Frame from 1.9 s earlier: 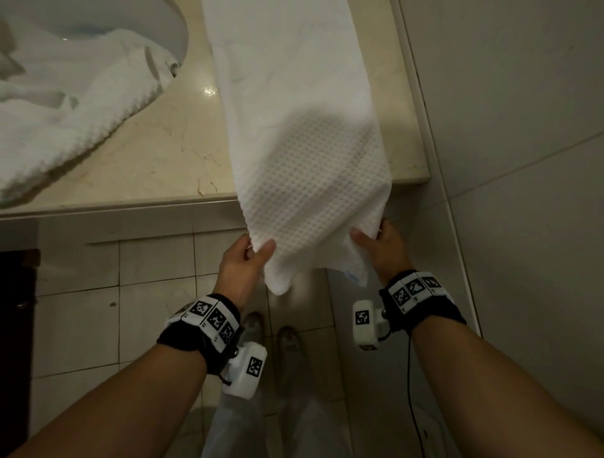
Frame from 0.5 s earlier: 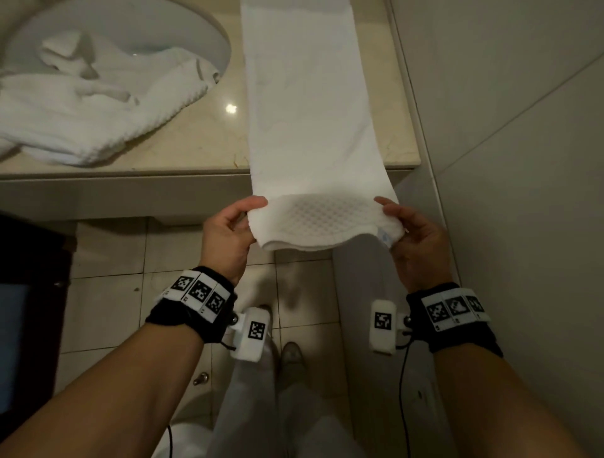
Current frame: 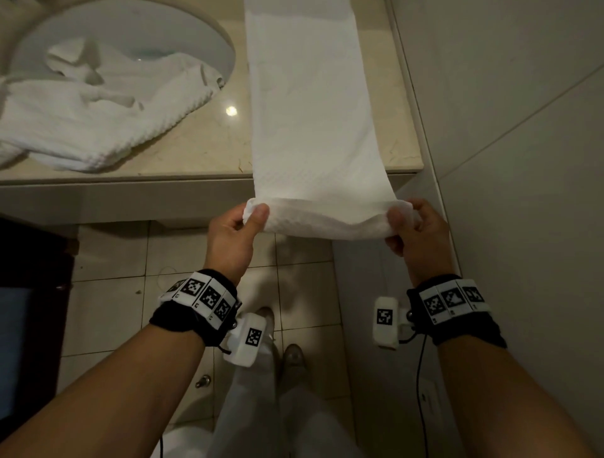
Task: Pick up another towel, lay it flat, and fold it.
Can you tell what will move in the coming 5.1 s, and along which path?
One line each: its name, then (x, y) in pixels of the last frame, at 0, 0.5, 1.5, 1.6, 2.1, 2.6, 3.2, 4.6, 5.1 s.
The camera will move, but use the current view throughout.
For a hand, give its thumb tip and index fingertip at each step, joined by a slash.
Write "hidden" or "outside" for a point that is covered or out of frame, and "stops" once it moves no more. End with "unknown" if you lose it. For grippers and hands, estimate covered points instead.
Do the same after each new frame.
white waffle-textured towel: (313, 128) (313, 122) (305, 115) (306, 112) (304, 110) (303, 115) (302, 111) (304, 65) (310, 45)
left hand: (262, 207)/(269, 207) (254, 210)/(270, 211) (258, 176)/(261, 179) (254, 170)/(262, 176) (263, 188)/(257, 177) (259, 168)/(254, 159) (248, 150)/(250, 159) (257, 70)/(252, 98) (272, 83)/(265, 42)
right hand: (393, 208)/(393, 207) (402, 213)/(392, 213) (368, 187)/(380, 178) (368, 184)/(377, 177) (359, 178)/(367, 168) (363, 176)/(363, 175) (355, 199)/(361, 167) (347, 127)/(354, 105) (364, 68)/(358, 72)

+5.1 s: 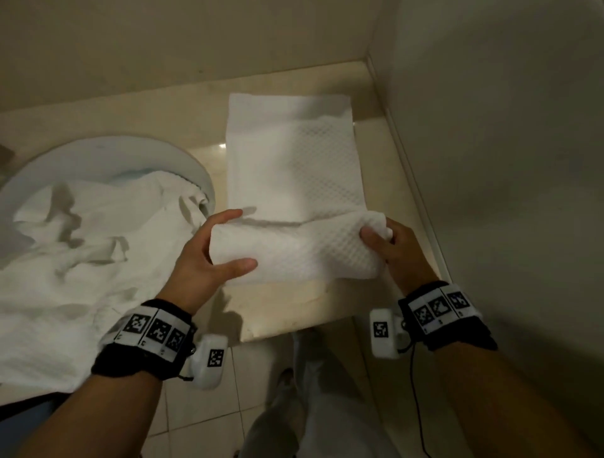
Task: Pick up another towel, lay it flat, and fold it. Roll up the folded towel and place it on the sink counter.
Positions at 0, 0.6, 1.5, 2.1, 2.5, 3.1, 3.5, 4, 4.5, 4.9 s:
white waffle-textured towel: (296, 210) (295, 192) (293, 172) (295, 164) (297, 154) (298, 135) (289, 134) (262, 161) (156, 205) outside
left hand: (259, 267)/(244, 216) (233, 184)/(239, 184) (251, 193)/(224, 158) (244, 133)/(248, 139) (254, 161)/(239, 102) (252, 93)/(246, 108) (238, 90)/(229, 99) (252, 131)/(253, 139) (96, 168)/(112, 155) outside
right hand: (364, 228)/(356, 220) (340, 227)/(348, 192) (349, 153)/(350, 156) (336, 166)/(348, 142) (343, 135)/(340, 139) (332, 134)/(354, 102) (324, 130)/(334, 124) (275, 199)/(268, 181) (110, 157)/(136, 84) outside

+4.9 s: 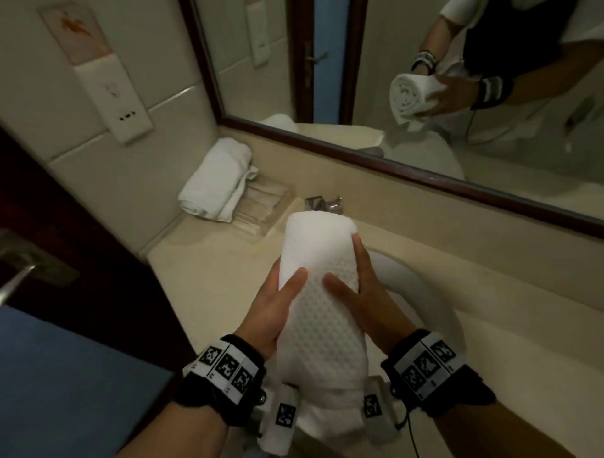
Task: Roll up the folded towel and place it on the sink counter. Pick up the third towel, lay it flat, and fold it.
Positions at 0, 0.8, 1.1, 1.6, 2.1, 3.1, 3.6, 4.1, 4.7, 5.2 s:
white waffle-textured towel: (321, 302) (231, 182) (257, 183) (255, 189) (241, 182) (246, 186) stops
white towel with embossed flower: (392, 364) (392, 364) (392, 364) (392, 364) (392, 364) (392, 364) (392, 364) (342, 350) (358, 326) (405, 318)
left hand: (310, 268)/(304, 251) (214, 183)/(204, 167) (215, 168)/(216, 164) (245, 190)/(245, 174) (233, 185)/(233, 168) (236, 191)/(242, 188) (290, 278)/(293, 283) (275, 355)/(267, 344) (334, 356)/(337, 286) (368, 313)/(387, 256)
right hand: (327, 276)/(359, 232) (233, 161)/(262, 146) (259, 165)/(282, 154) (262, 178)/(279, 167) (248, 168)/(263, 158) (314, 209)/(315, 208) (387, 332)/(385, 336) (351, 396)/(391, 403) (418, 355)/(420, 338) (587, 374)/(549, 357)

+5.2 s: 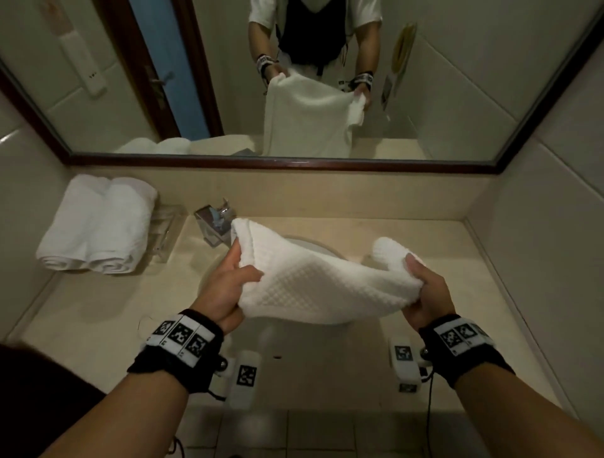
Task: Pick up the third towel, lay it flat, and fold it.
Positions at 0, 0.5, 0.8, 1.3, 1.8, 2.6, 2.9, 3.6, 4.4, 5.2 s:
white towel with embossed flower: (321, 283) (334, 301) (338, 279) (370, 163) (479, 122) (468, 93) (465, 124) (487, 280) (456, 374) (456, 358)
left hand: (264, 277)/(264, 229) (265, 261)/(268, 259) (262, 234)/(270, 233) (268, 61)/(309, 73) outside outside (404, 20)/(425, 28) (398, 248)/(412, 246) (389, 429)/(399, 427) outside
right hand: (406, 255)/(392, 257) (438, 288)/(445, 298) (449, 264)/(431, 274) (582, 64)/(532, 69) outside outside outside outside outside outside

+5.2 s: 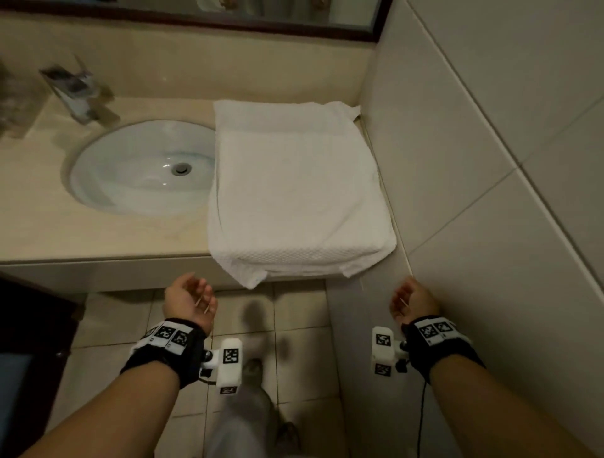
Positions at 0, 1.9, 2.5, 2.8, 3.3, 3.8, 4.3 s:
white towel with embossed flower: (294, 189) (293, 164) (295, 167) (296, 173) (292, 173) (293, 179) (295, 182)
left hand: (198, 276)/(199, 280) (231, 96)/(233, 93) (219, 105)/(207, 94) (222, 102)/(213, 100) (222, 125)/(219, 125) (228, 193)/(219, 181) (219, 237)/(209, 223)
right hand: (402, 277)/(400, 287) (340, 97)/(348, 103) (352, 87)/(356, 85) (342, 93)/(356, 89) (345, 119)/(356, 126) (366, 202)/(379, 203) (370, 224)/(378, 238)

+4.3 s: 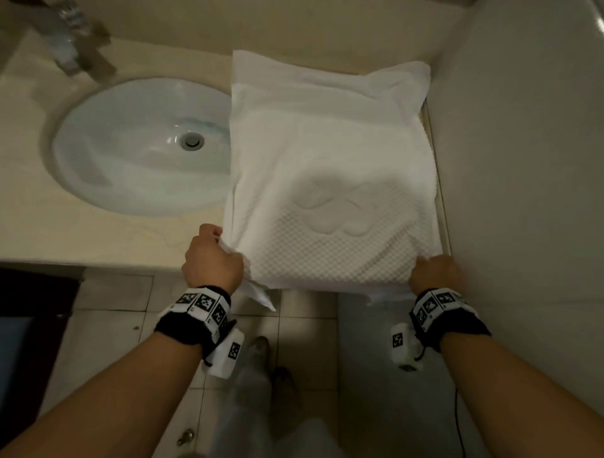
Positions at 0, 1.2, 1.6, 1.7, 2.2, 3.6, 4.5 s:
white towel with embossed flower: (332, 189) (327, 188) (326, 187) (325, 188) (325, 188) (292, 157) (311, 160)
left hand: (232, 255)/(222, 234) (208, 253)/(204, 248) (195, 250)/(193, 247) (195, 250)/(192, 246) (202, 236)/(195, 237) (206, 130)/(211, 131) (234, 102)/(236, 110)
right hand: (419, 255)/(425, 271) (427, 261)/(436, 266) (436, 270)/(446, 273) (434, 277)/(446, 271) (410, 235)/(414, 242) (246, 63)/(243, 62) (234, 76)/(234, 73)

